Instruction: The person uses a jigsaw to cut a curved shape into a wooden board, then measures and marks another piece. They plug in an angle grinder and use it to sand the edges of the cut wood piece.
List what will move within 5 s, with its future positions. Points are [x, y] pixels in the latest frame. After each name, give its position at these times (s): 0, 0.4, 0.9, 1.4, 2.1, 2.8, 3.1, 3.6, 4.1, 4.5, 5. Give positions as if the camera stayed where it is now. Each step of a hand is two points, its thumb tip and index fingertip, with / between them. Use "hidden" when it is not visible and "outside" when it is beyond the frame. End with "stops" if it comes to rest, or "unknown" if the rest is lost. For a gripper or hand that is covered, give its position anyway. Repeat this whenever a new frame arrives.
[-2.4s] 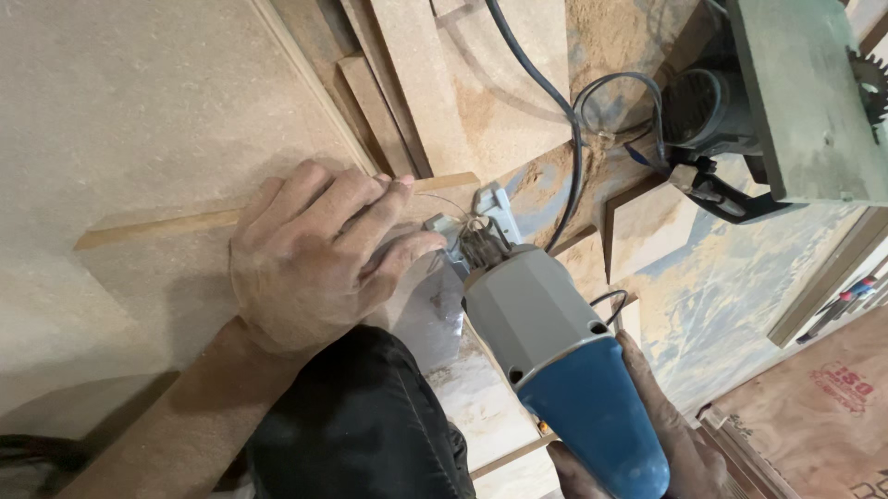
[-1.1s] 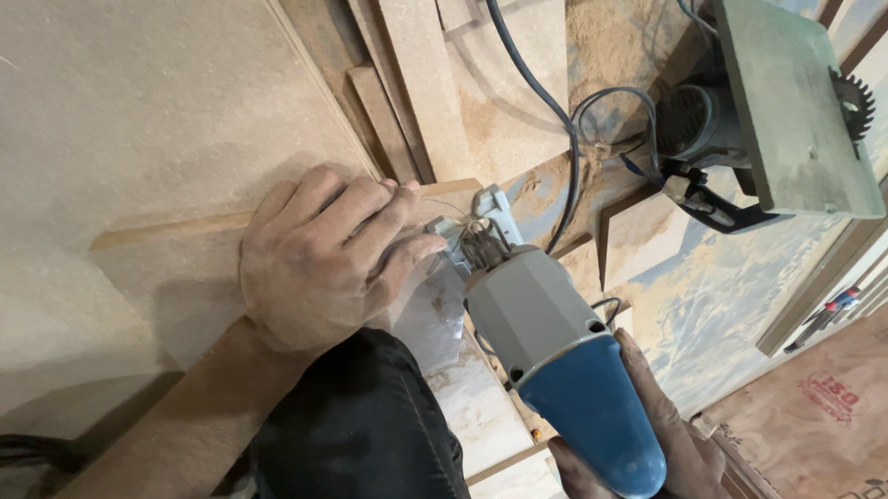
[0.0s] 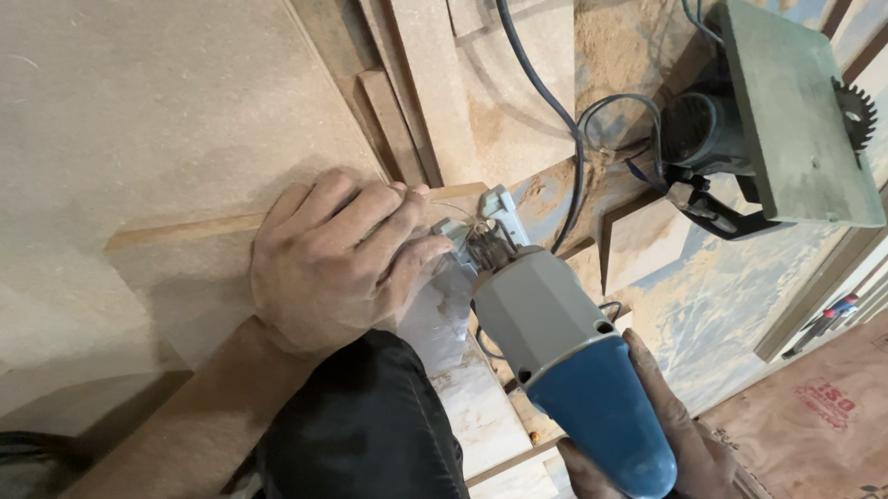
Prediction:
square wooden board with rounded corner: [289, 298] [285, 299] [281, 301] [277, 301] [278, 304] [275, 307] stops
left hand: [444, 246]/[418, 203] [444, 243]/[415, 201] [437, 246]/[411, 197] [433, 247]/[408, 202] [436, 249]/[412, 199] [427, 248]/[409, 204] [424, 250]/[408, 203] [426, 249]/[412, 203] [423, 248]/[409, 205] stops
right hand: [576, 447]/[646, 339] [586, 444]/[654, 343] [571, 441]/[642, 334] [573, 444]/[643, 335] [573, 437]/[647, 329] [577, 428]/[644, 328] [578, 424]/[639, 326] [583, 426]/[650, 324] [584, 428]/[643, 320] [587, 426]/[650, 324] [589, 426]/[647, 318]

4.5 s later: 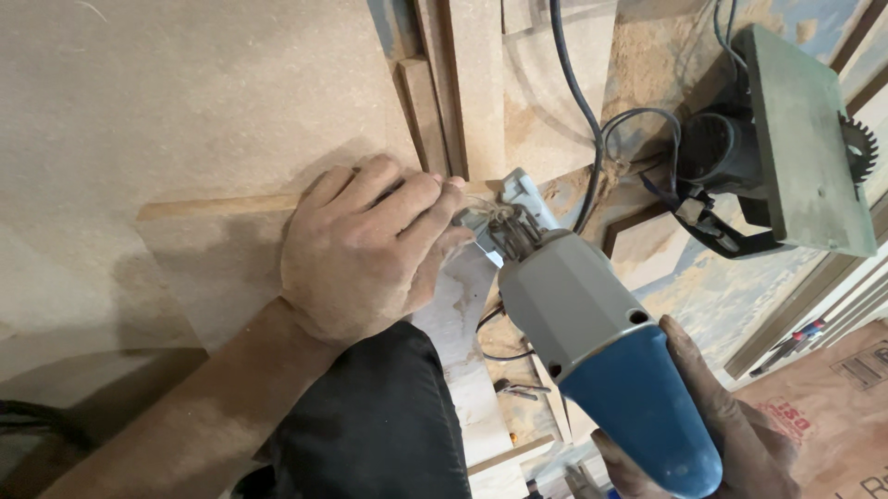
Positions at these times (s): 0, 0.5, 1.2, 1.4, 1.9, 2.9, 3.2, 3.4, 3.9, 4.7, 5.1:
blue and grey jigsaw: [595, 341] [593, 338] [595, 334] [596, 334] [593, 331] [573, 305] [574, 310] [578, 311] [583, 317] [580, 309] [580, 310]
left hand: [462, 235]/[454, 190] [461, 238]/[450, 193] [460, 234]/[449, 193] [457, 234]/[450, 191] [450, 233]/[448, 195] [458, 257]/[416, 210] [457, 246]/[416, 207] [459, 244]/[413, 214] [456, 238]/[412, 213] [452, 234]/[416, 207] [445, 234]/[415, 208]
right hand: [607, 425]/[676, 331] [609, 426]/[674, 324] [615, 426]/[676, 313] [617, 425]/[682, 311] [617, 415]/[680, 303] [586, 391]/[653, 291] [593, 387]/[658, 294] [605, 393]/[671, 299] [603, 397]/[672, 301] [608, 390]/[668, 290] [606, 396]/[667, 285]

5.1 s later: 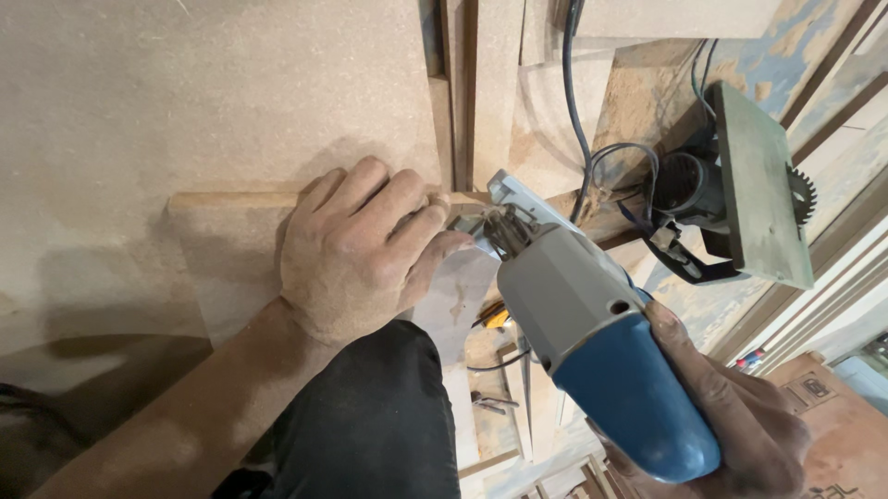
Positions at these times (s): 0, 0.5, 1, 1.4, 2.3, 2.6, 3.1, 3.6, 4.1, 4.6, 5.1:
blue and grey jigsaw: [586, 326] [589, 325] [588, 322] [591, 326] [598, 329] [599, 327] [605, 326] [605, 325] [600, 319] stops
right hand: [609, 410]/[669, 304] [612, 412]/[670, 306] [615, 417]/[669, 303] [610, 421]/[667, 308] [651, 403]/[672, 310] [642, 410]/[679, 308] [666, 430]/[672, 303] [656, 433]/[673, 309] [658, 429]/[667, 304] [657, 432]/[675, 301] [669, 427]/[671, 296]

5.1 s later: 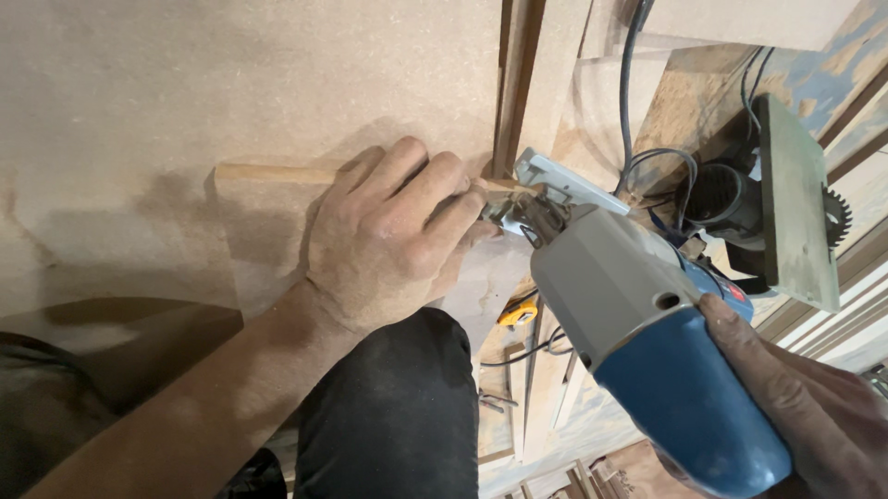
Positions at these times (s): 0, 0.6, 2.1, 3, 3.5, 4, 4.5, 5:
blue and grey jigsaw: [638, 319] [619, 296] [536, 366] [539, 360] [539, 356] [536, 350] stops
square wooden board with rounded corner: [370, 261] [365, 257] [339, 291] [331, 261] [331, 260] [330, 260] [329, 263] [327, 268]
left hand: [490, 231]/[468, 206] [476, 234]/[462, 199] [441, 303]/[450, 195] [445, 237]/[488, 205] [438, 237]/[489, 207] [431, 240]/[482, 203] [433, 238]/[482, 200] [422, 242]/[484, 204]
right hand: [698, 438]/[712, 303] [644, 402]/[709, 294] [541, 448]/[605, 364] [574, 442]/[598, 356] [572, 439]/[595, 347] [570, 414]/[593, 339] [549, 413]/[590, 342] [541, 421]/[595, 339]

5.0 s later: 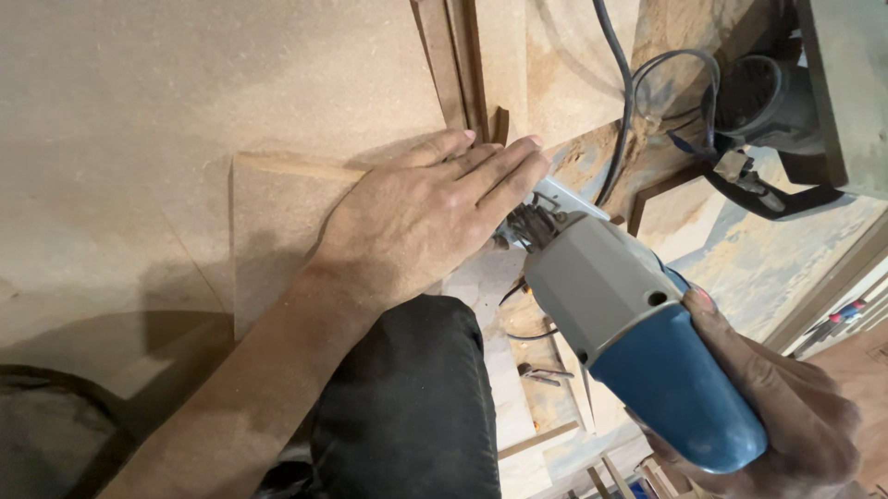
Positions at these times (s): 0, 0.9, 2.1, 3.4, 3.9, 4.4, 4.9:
blue and grey jigsaw: [627, 310] [627, 309] [641, 307] [697, 385] [647, 439] [630, 358] [619, 323]
square wooden board with rounded corner: [372, 258] [382, 255] [383, 252] [425, 298] [451, 272] [458, 274] [447, 267]
left hand: [471, 209]/[539, 151] [497, 243]/[530, 154] [504, 240]/[536, 152] [529, 251]/[570, 160] [518, 271]/[547, 197] [518, 263]/[534, 193] [507, 265]/[520, 196]
right hand: [648, 398]/[708, 294] [646, 397]/[706, 289] [657, 399]/[712, 296] [696, 462]/[773, 413] [675, 484]/[661, 447] [643, 410]/[633, 380] [612, 359]/[607, 333]

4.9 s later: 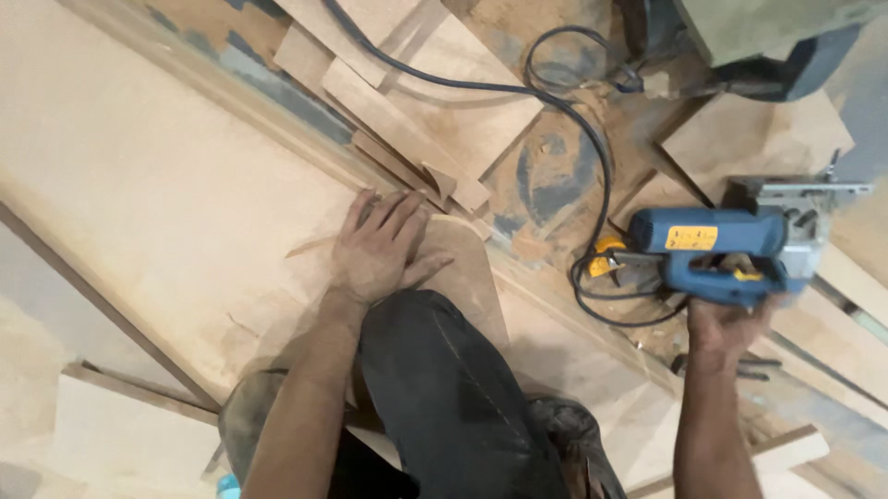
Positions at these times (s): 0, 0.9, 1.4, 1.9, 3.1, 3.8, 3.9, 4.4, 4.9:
blue and grey jigsaw: [738, 244] [739, 296] stops
square wooden board with rounded corner: [409, 280] [302, 319] stops
yellow tape measure: [606, 256] [606, 256] [606, 256] [606, 256] [606, 256] [606, 256] [606, 256] [640, 267] [586, 344]
left hand: [447, 257]/[420, 211] [218, 445]/[200, 405] [249, 452]/[236, 424] [274, 376]/[248, 350] [110, 160]/[79, 145] [160, 275]/[58, 236] [194, 323]/[113, 284] [241, 412]/[223, 398] outside
right hand: [784, 289]/[756, 263] [564, 341]/[575, 304] [436, 313]/[435, 256] [526, 362]/[533, 331] outside [636, 349]/[637, 338] [624, 337]/[635, 320] [612, 282]/[673, 268] [547, 401]/[570, 381]

